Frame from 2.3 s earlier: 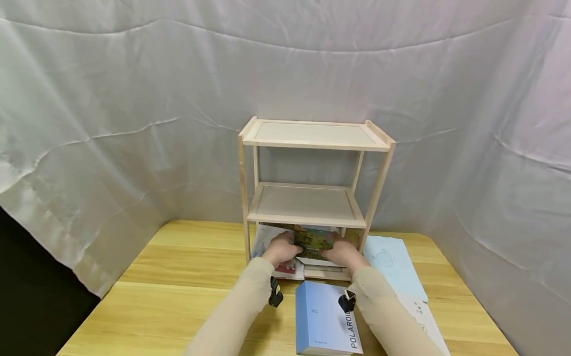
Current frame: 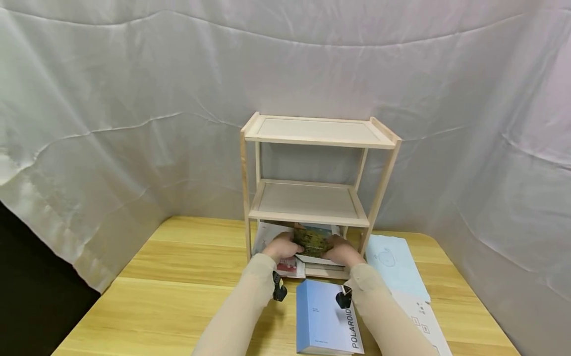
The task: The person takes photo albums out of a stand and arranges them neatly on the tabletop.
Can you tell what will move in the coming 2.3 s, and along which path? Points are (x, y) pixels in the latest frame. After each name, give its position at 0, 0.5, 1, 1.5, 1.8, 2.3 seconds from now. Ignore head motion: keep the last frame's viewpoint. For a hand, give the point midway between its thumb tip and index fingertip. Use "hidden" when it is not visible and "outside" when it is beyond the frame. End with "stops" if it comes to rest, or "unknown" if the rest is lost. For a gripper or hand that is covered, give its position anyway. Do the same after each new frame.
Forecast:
left hand: (301, 242) (303, 240) (307, 241) (309, 239) (310, 236) (312, 233)
right hand: (326, 246) (328, 243) (331, 240) stops

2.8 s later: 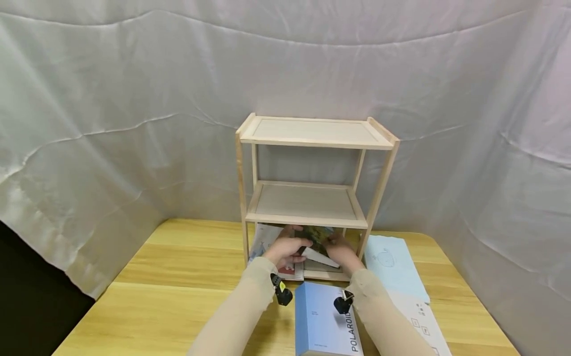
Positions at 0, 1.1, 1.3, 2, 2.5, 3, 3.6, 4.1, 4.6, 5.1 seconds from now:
green landscape painting photo album: (318, 237) (312, 241) (308, 244) (301, 252) (298, 256) (294, 264) (290, 279) (285, 289) (272, 299) (265, 307)
left hand: (310, 236) (297, 237) (293, 239) (285, 251) (279, 261) (272, 273) (266, 288) (259, 300) (248, 310) (239, 318)
right hand: (328, 238) (327, 239) (324, 240) (321, 245) (321, 249) (319, 259) (314, 274) (309, 285) (297, 294) (291, 301)

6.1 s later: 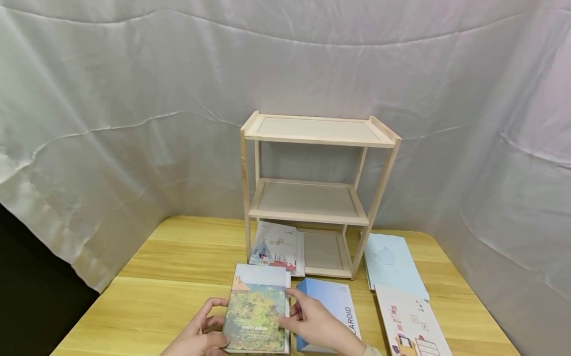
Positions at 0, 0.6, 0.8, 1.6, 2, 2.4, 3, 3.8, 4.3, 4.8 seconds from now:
green landscape painting photo album: (257, 308) (253, 311) (252, 312) (250, 312) (250, 311) (249, 310) stops
left hand: (232, 319) (229, 321) (229, 321) (226, 320) (227, 321) (227, 320) (227, 318) (226, 317) (226, 310) (226, 298)
right hand: (282, 304) (277, 308) (275, 310) (272, 311) (271, 313) stops

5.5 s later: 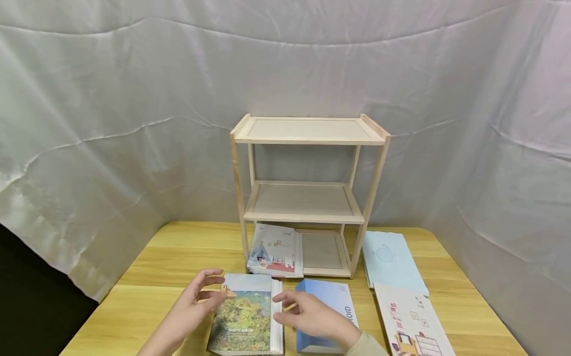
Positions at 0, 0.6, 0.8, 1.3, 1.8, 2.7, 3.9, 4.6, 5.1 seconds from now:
left hand: (228, 282) (245, 269) (249, 267) (248, 261) (247, 261) (252, 264) (255, 265) (259, 263) (260, 264)
right hand: (275, 310) (281, 297) (282, 292) (287, 282) (291, 268) (298, 256) (296, 245) stops

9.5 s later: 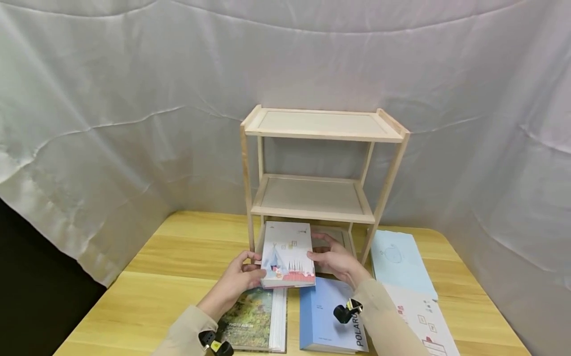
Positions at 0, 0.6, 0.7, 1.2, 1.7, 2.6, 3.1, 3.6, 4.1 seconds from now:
white photo album with tent illustration: (287, 254) (285, 260) (285, 262) (286, 266) (284, 269) (281, 276) (274, 277) (266, 279) (255, 280)
left hand: (266, 265) (263, 268) (263, 270) (262, 271) (260, 277) (255, 285) (247, 286) (238, 289) (231, 284)
right hand: (309, 244) (310, 248) (310, 249) (312, 254) (312, 259) (309, 265) (302, 265) (294, 267) (285, 266)

